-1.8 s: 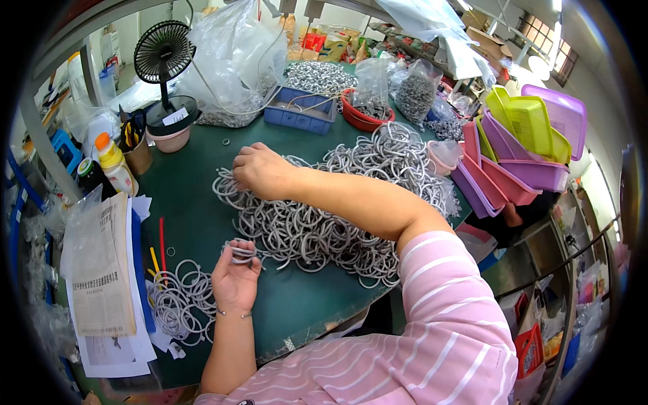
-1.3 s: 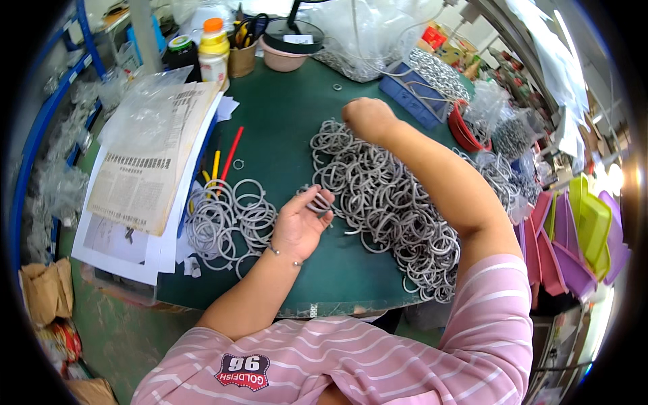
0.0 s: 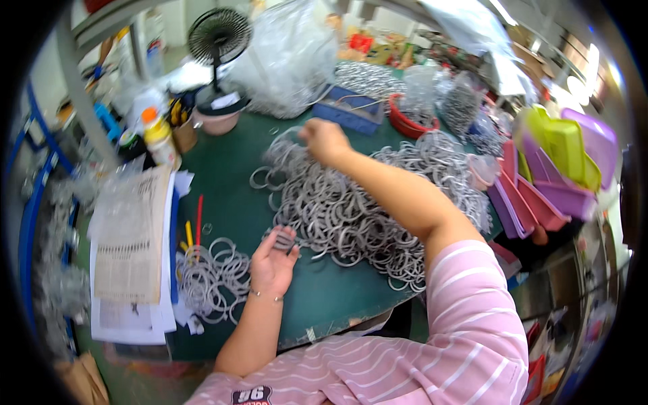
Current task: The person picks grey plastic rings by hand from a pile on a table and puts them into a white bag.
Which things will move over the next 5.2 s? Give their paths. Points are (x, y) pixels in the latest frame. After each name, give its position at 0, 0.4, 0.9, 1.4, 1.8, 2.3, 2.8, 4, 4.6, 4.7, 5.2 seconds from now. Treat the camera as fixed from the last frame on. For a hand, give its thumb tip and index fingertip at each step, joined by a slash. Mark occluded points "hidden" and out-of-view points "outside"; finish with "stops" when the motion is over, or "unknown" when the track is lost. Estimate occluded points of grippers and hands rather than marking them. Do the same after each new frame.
bunch of grey plastic rings: (283, 241) (279, 237) (281, 234) (272, 232) (231, 159) (239, 198) (234, 196) (255, 169) (242, 190) (258, 195) (353, 289)
grey plastic ring: hidden hidden hidden hidden hidden hidden (300, 115) (378, 292) (371, 288) (360, 279) (363, 289)
left hand: (270, 233)/(277, 228) (273, 231)/(282, 226) (267, 227)/(280, 225) (288, 227)/(287, 224) (254, 168)/(252, 166) (248, 187)/(243, 191) (251, 205)/(245, 203) (253, 181)/(251, 165) (241, 190)/(239, 188) (252, 197)/(256, 191) (348, 286)/(347, 260)
right hand: (301, 144)/(302, 142) (280, 145)/(279, 140) (300, 221)/(294, 217) (285, 183)/(274, 186) (297, 161)/(289, 166) (282, 163)/(274, 162) (310, 115)/(306, 110) (385, 289)/(384, 286) (372, 288)/(373, 283) (361, 282)/(362, 275) (355, 285)/(344, 264)

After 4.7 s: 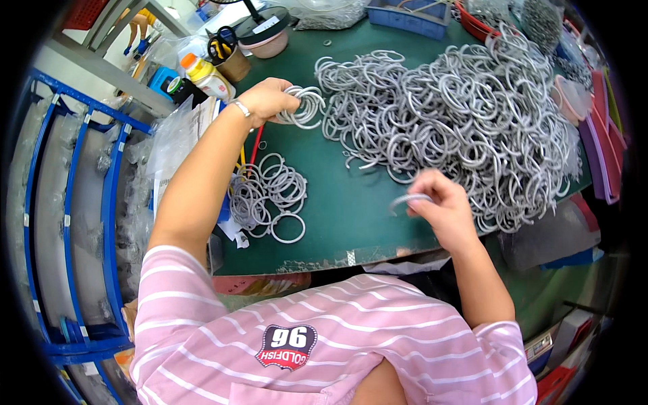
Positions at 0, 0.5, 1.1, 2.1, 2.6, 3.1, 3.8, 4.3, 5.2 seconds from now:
bunch of grey plastic rings: (303, 106) (402, 212) hidden hidden hidden hidden hidden hidden hidden
grey plastic ring: (409, 200) (415, 215) hidden hidden hidden hidden hidden hidden hidden
left hand: (296, 109)/(303, 103) (394, 208)/(397, 175) (391, 149)/(376, 148) (390, 157)/(390, 154) (378, 147)/(375, 128) (347, 119)/(340, 102) (322, 81)/(314, 67) (315, 77)/(314, 69) (316, 76)/(313, 62)
right hand: (411, 204)/(412, 196) (405, 207)/(397, 181) (434, 242)/(433, 241) (438, 153)/(437, 146) (407, 165)/(421, 172) (426, 171)/(433, 173) (406, 214)/(406, 204) (403, 219)/(402, 212) (335, 73)/(332, 59)

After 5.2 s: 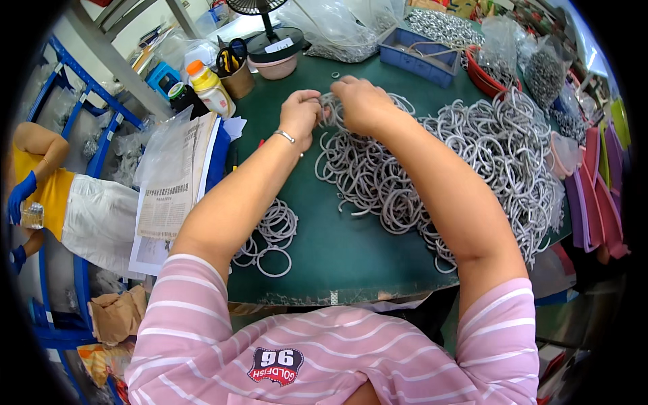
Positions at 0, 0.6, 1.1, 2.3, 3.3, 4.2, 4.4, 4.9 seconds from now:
bunch of grey plastic rings: (322, 107) (326, 100) (329, 122) (294, 164) (292, 158) (277, 154) (296, 150) (322, 155)
grey plastic ring: hidden hidden hidden hidden (323, 125) (322, 110) (324, 98) (332, 60)
left hand: (320, 111)/(319, 95) (339, 107)/(325, 97) (346, 125)/(332, 122) (294, 149)/(303, 155) (311, 161)/(309, 162) (288, 147)/(289, 151) (314, 156)/(307, 155) (330, 163)/(325, 162)
right hand: (342, 112)/(341, 98) (338, 100)/(347, 104) (345, 111)/(350, 105) (335, 90)/(333, 89) (344, 139)/(337, 131) (332, 113)/(330, 114) (317, 127)/(316, 122) (337, 43)/(344, 45)

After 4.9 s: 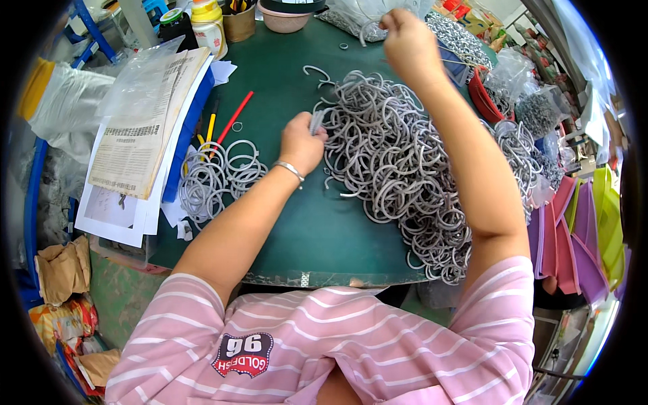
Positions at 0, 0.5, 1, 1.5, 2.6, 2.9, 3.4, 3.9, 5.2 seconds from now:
bunch of grey plastic rings: (316, 123) (312, 125) (315, 129) (343, 107) (317, 90) (309, 68) (331, 95) (360, 199) (380, 217)
grey plastic ring: (369, 31) (368, 75) hidden hidden hidden hidden hidden hidden hidden
small bunch of grey plastic rings: hidden hidden hidden hidden (343, 78) (358, 57) (393, 61) (412, 178) (450, 148)
left hand: (322, 134)/(317, 131) (325, 132)/(317, 130) (322, 141)/(310, 135) (342, 133)/(346, 131) (306, 79)/(310, 76) (303, 59)/(297, 53) (346, 92)/(333, 94) (382, 193)/(368, 183) (386, 197)/(381, 194)
right hand: (383, 18)/(385, 22) (366, 77)/(367, 73) (351, 80)/(353, 74) (356, 78)/(351, 76) (340, 80)/(344, 76) (364, 57)/(362, 49) (393, 57)/(397, 53) (415, 176)/(422, 175) (442, 167)/(450, 163)

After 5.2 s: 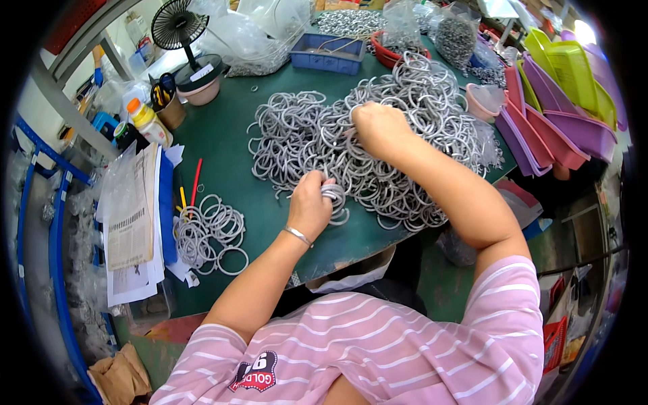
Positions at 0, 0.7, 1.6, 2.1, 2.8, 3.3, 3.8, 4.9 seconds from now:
bunch of grey plastic rings: (334, 201) (299, 202) (328, 179) (280, 218) (287, 210) (304, 230) (377, 261) hidden
small bunch of grey plastic rings: (355, 114) (364, 114) (373, 225) (330, 230) (335, 232) (329, 242) hidden hidden
left hand: (329, 183)/(325, 183) (300, 182)/(299, 182) (331, 162)/(331, 156) (285, 199)/(281, 190) (290, 190)/(287, 186) (307, 221)/(306, 206) (317, 231)/(315, 217) (332, 222)/(339, 201)
right hand: (358, 133)/(364, 126) (375, 106)/(369, 101) (367, 209)/(374, 209) (334, 220)/(335, 211) (340, 225)/(334, 217) (308, 234)/(313, 214) (370, 261)/(364, 258) (350, 228)/(349, 209)

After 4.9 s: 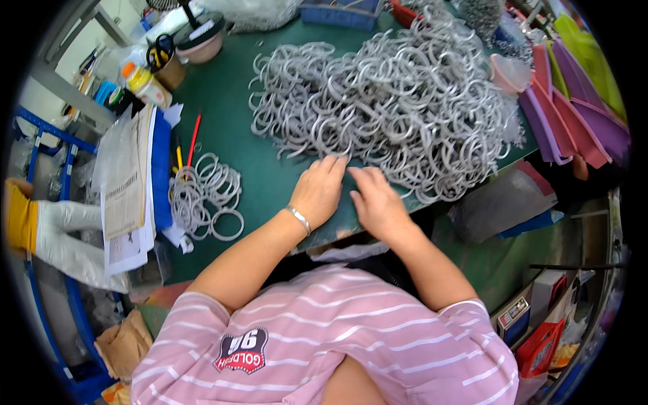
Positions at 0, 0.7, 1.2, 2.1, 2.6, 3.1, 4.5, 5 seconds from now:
grey plastic ring: hidden hidden hidden (324, 54) (314, 43) (320, 54) (318, 48) (309, 76)
grey plastic ring: hidden hidden hidden hidden (263, 104) (271, 100) (266, 134) (269, 132)
left hand: (335, 186)/(343, 164) (268, 113)/(257, 104) (279, 106)/(270, 109) (269, 108)/(270, 107) (261, 103)/(262, 106) (256, 87)/(264, 93) (270, 125)/(276, 115) (275, 119)/(289, 110)
right hand: (355, 194)/(354, 173) (324, 165)/(325, 160) (340, 121)/(340, 115) (318, 56)/(329, 55) (321, 44)/(326, 47) (329, 55)/(330, 53) (329, 51)/(329, 45) (316, 71)/(316, 64)

